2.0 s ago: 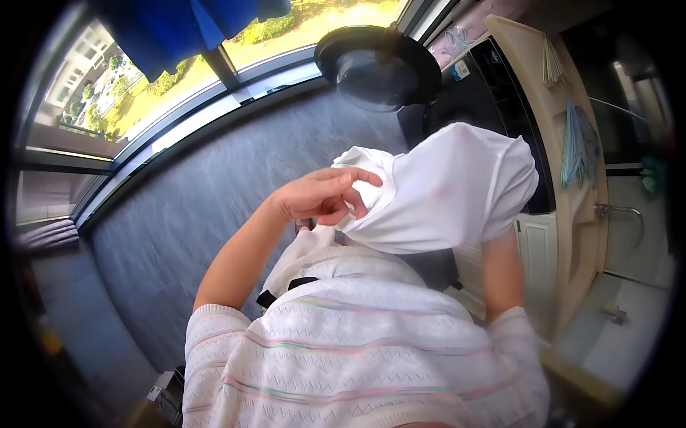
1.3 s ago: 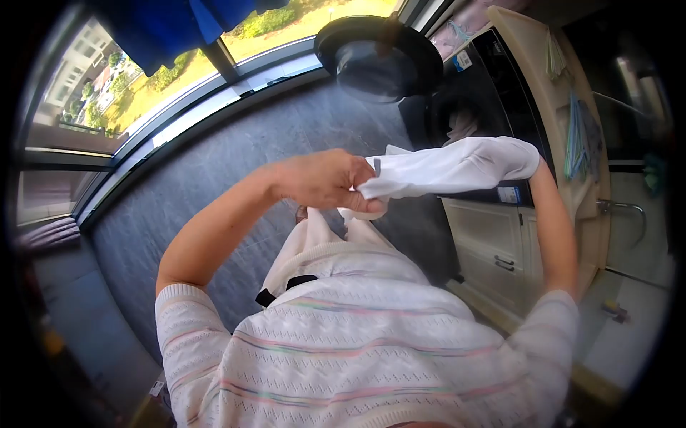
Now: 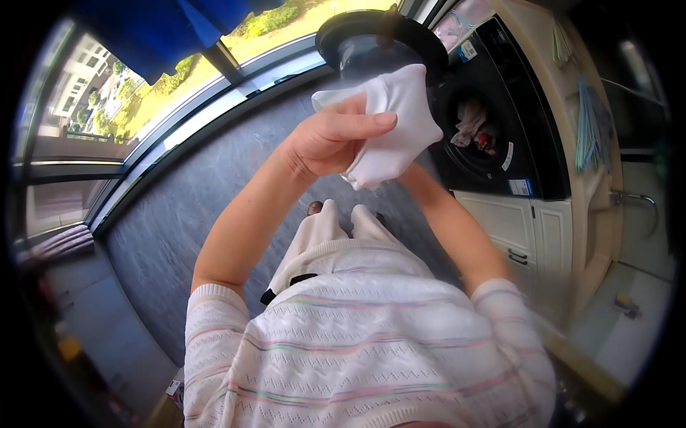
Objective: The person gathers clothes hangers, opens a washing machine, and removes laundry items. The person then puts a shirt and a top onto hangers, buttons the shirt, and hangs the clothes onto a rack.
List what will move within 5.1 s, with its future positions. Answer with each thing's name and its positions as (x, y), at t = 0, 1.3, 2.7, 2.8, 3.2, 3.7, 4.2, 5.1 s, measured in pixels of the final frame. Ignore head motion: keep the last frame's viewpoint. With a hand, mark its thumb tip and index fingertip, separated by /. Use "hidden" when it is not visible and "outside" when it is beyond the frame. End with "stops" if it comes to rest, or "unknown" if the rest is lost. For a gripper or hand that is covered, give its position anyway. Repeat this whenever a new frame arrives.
white T-shirt: (388, 126) (411, 153) (373, 123) (377, 130) (406, 159) (433, 171) (487, 188) (515, 228)
left hand: (390, 117)/(416, 91) (315, 147)/(360, 119) (342, 98)/(336, 80) (341, 109)/(331, 99) (381, 130)/(375, 127) (452, 134)/(460, 125) (457, 152)/(459, 154) (514, 202)/(515, 201)
right hand: (347, 138)/(347, 124) (501, 138)/(499, 130) (406, 116)/(399, 114) (404, 110)/(398, 108) (413, 128)/(411, 120) (461, 181)/(456, 173) (528, 202)/(520, 192) (601, 157)/(598, 159)

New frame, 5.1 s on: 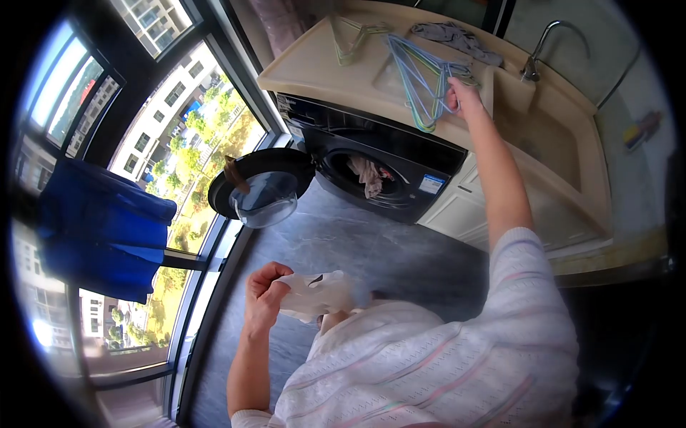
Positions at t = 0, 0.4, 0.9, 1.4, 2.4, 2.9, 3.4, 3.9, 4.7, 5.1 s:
white T-shirt: (316, 296) (292, 288) (245, 277) (249, 270) (190, 272) (198, 284) (213, 312) (201, 324) (209, 328) (203, 324)
light blue clothes hanger: (427, 77) (426, 65) (353, 146) (302, 140) (199, 198) (190, 233) (189, 268) (201, 276) (200, 290) (198, 287)
left hand: (286, 284)/(291, 281) (262, 272)/(259, 273) (216, 240)/(212, 238) (224, 203)/(214, 217) (129, 241)/(131, 238) (144, 278)/(146, 270) (185, 293)/(184, 280) (175, 323)/(172, 308) (187, 318)/(180, 311) (179, 317)/(178, 307)
right hand: (448, 80)/(448, 85) (425, 63)/(422, 67) (371, 105)/(356, 113) (373, 72)/(355, 81) (238, 175)/(263, 187) (193, 211)/(223, 210) (177, 268)/(194, 265) (204, 254)/(229, 263) (198, 272)/(219, 280) (185, 289)/(209, 291)

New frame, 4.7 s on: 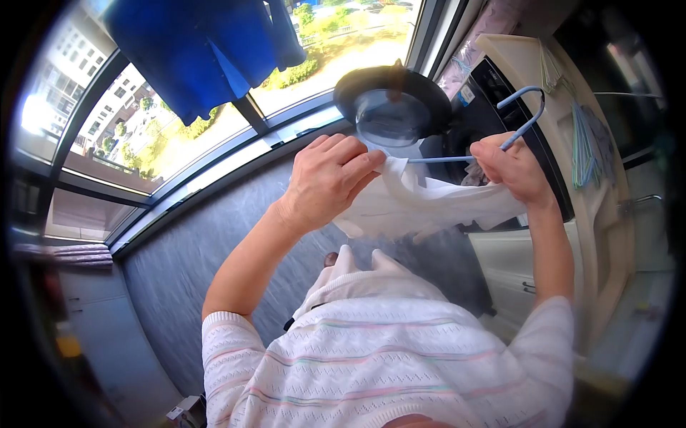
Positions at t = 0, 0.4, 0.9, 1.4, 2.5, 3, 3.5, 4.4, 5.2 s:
white T-shirt: (418, 205) (432, 197) (417, 181) (408, 176) (402, 174) (403, 177) (402, 172) (377, 173) (315, 190)
light blue clothes hanger: (450, 159) (453, 155) (406, 118) (356, 108) (329, 106) (321, 110) (323, 107) (373, 106) (384, 124)
left hand: (373, 172)/(377, 158) (377, 164)/(384, 152) (294, 142)/(300, 123) (255, 149)/(260, 129) (236, 156)/(238, 138) (234, 160)/(236, 143) (236, 156)/(240, 139) (264, 152)/(269, 134) (234, 181)/(240, 174)
right hand: (478, 145)/(502, 173) (476, 150)/(486, 173) (505, 169)/(486, 174) (506, 154)/(498, 154) (505, 148)/(506, 149) (509, 143)/(499, 144) (499, 145)/(504, 142) (466, 138)/(462, 103) (435, 89)/(432, 108)

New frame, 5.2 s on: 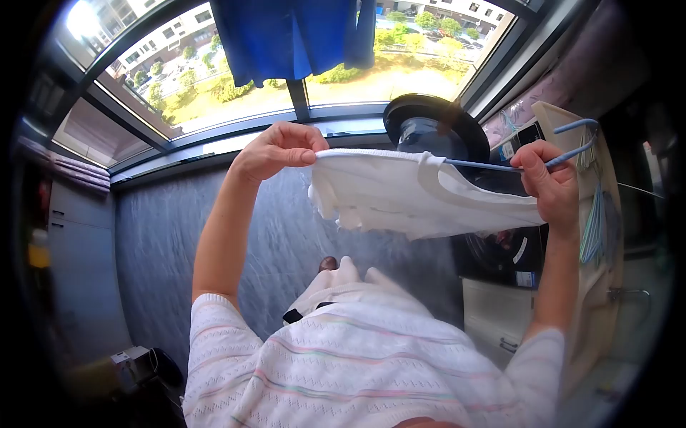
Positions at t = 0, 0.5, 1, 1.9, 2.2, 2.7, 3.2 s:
white T-shirt: (402, 198) (418, 198) (459, 202) (400, 147) (360, 125) (255, 78) outside
light blue clothes hanger: (482, 165) (492, 166) (500, 143) (369, 27) (316, 3) outside outside
left hand: (313, 159)/(318, 155) (331, 151)/(329, 134) (408, 136)/(410, 126) (254, 74)/(252, 63) (211, 59)/(210, 49) (188, 33)/(188, 28) outside
right hand: (528, 153)/(517, 165) (529, 159)/(517, 173) (528, 147)/(509, 127) (530, 127)/(524, 119) (516, 101)/(509, 95) (395, 15)/(401, 14) outside

